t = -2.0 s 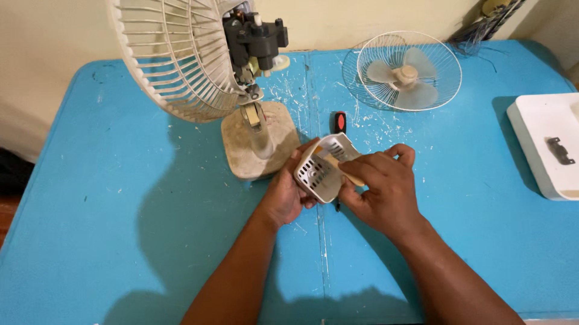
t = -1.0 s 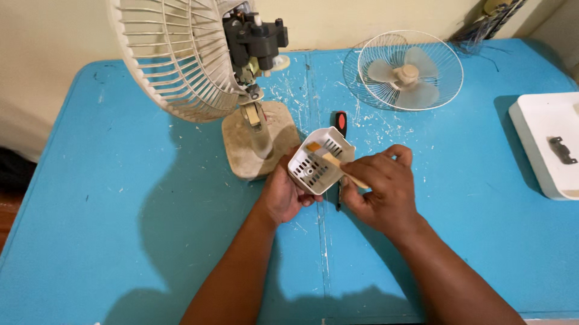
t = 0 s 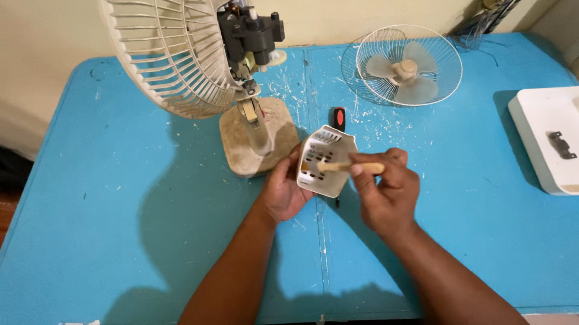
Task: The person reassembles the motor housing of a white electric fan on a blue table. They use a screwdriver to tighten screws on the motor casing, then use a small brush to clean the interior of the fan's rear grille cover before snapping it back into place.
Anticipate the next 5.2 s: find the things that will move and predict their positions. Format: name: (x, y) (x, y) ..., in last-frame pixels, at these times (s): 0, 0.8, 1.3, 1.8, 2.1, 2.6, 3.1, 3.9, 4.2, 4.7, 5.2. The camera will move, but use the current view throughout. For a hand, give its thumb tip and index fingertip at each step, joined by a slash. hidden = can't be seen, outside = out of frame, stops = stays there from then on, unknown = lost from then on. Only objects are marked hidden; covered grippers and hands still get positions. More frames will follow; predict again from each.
small wooden-handled brush: (344, 167) (336, 168) (326, 191) (333, 179) (337, 177) (331, 187) (343, 180) (344, 172) (356, 160) (361, 160) (363, 162)
right hand: (350, 163)/(352, 156) (351, 176)/(351, 165) (327, 195)/(330, 188) (340, 185)/(343, 175) (347, 179)/(349, 174) (336, 188)/(342, 184) (336, 185)/(338, 177) (336, 175)/(337, 169) (349, 160)/(352, 155) (357, 157)/(360, 158) (368, 157)/(369, 165)

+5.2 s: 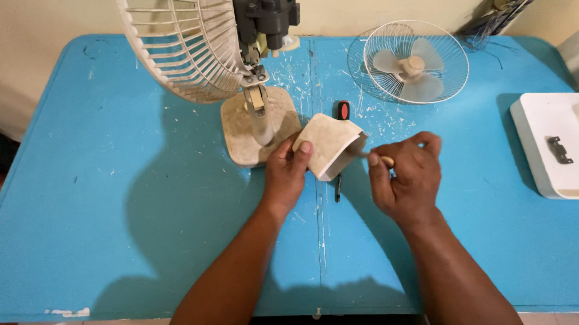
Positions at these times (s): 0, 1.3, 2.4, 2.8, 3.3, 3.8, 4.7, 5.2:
small wooden-handled brush: (369, 156) (356, 143) (347, 148) (345, 150) (355, 148) (359, 143) (352, 160) (432, 163)
left hand: (306, 143)/(311, 132) (283, 132)/(305, 129) (287, 135)/(315, 136) (289, 138)/(316, 139) (291, 135)/(317, 136) (296, 139)/(323, 140) (295, 137)/(322, 134) (314, 160)/(296, 122)
right hand: (374, 151)/(375, 160) (362, 158)/(364, 152) (349, 166)/(351, 156) (347, 166)/(350, 158) (359, 160)/(362, 156) (363, 150)/(373, 138) (360, 164)/(361, 161) (480, 150)/(468, 154)

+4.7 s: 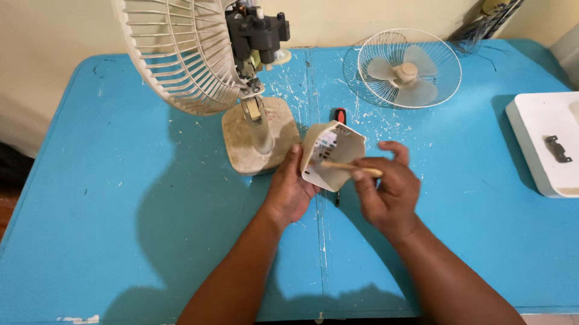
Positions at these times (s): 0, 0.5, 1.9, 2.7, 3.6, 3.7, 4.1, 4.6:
white plastic vented motor cover: (332, 156) (330, 150) (328, 147) stops
small wooden-handled brush: (347, 167) (425, 167) (364, 160) (364, 170) (375, 153) (368, 168) (371, 165) (376, 156)
left hand: (294, 146)/(320, 143) (311, 167)/(294, 132) (328, 177)/(310, 133) (326, 175)/(306, 130) (327, 176)/(301, 130) stops
right hand: (355, 171)/(357, 167) (470, 154)/(459, 158) (380, 171)/(384, 163) (380, 172)/(383, 166) (390, 161)/(394, 157) (381, 169)/(386, 168) (386, 168)/(391, 165) (393, 160)/(395, 157)

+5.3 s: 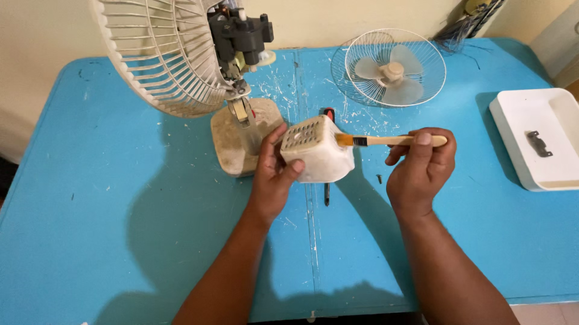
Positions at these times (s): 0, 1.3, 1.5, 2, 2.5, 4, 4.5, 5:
white plastic vented motor cover: (318, 150) (306, 151) (303, 149) (303, 148) (309, 153) (303, 145) stops
small wooden-handled brush: (390, 140) (374, 153) (380, 155) (382, 158) (376, 147) (385, 151) (365, 156) (396, 147)
left hand: (302, 163)/(286, 125) (267, 143)/(296, 139) (265, 143)/(294, 138) (270, 143)/(287, 134) (282, 148)/(287, 134) (264, 142)/(297, 138) stops
right hand: (426, 134)/(418, 136) (407, 154)/(403, 147) (416, 157)/(410, 152) (419, 159)/(410, 154) (402, 153)/(400, 147) (416, 153)/(414, 148) (384, 160)/(388, 155) (434, 146)/(429, 146)

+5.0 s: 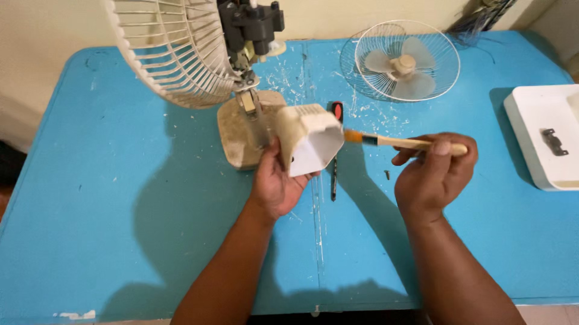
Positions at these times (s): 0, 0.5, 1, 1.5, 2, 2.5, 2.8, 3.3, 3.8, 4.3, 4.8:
white plastic vented motor cover: (308, 140) (311, 160) (312, 161) (315, 165) (309, 161) (304, 158) (298, 153) (298, 150) (301, 150) (294, 147) (302, 155)
small wooden-handled brush: (404, 143) (383, 141) (388, 139) (373, 151) (384, 141) (381, 148) (377, 150) (363, 156) (372, 147) (359, 166) (380, 144)
left hand: (268, 140)/(298, 131) (271, 158)/(319, 142) (281, 158)/(312, 133) (286, 157)/(310, 128) (276, 155)/(302, 125) (272, 154)/(295, 122) (266, 151)/(288, 119) (270, 153)/(287, 120) (281, 155)/(281, 116) (278, 154)/(275, 115) (265, 160)/(287, 125)
right hand: (444, 142)/(438, 142) (413, 123)/(404, 128) (422, 125)/(414, 129) (410, 140)/(404, 139) (414, 138)/(413, 137) (414, 136)/(408, 138) (405, 140)/(402, 141) (391, 147)/(388, 147) (403, 151)/(402, 143) (382, 160)/(378, 159) (411, 136)/(406, 137)

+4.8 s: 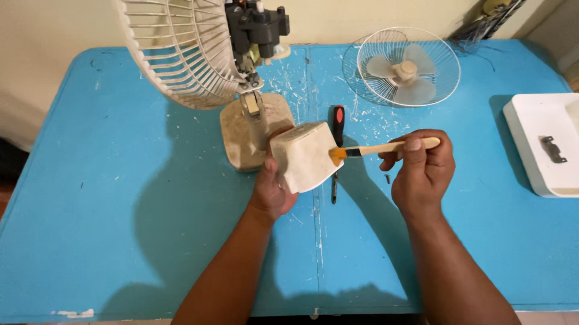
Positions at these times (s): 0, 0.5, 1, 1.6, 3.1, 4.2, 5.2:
white plastic vented motor cover: (307, 157) (319, 165) (325, 164) (306, 157) (303, 143) (323, 151) (348, 104)
small wooden-handled brush: (384, 148) (385, 153) (389, 146) (387, 154) (395, 152) (368, 167) (368, 167)
left hand: (270, 162)/(291, 128) (294, 173)/(310, 135) (321, 191)/(309, 136) (275, 154)/(293, 125) (268, 140)/(301, 134) (284, 140)/(315, 140) (220, 70)/(109, 5)
right hand: (415, 140)/(410, 141) (418, 138)/(409, 140) (423, 135)/(418, 137) (422, 149)/(415, 149) (420, 135)/(416, 140) (346, 181)/(352, 122) (354, 119)/(376, 89)

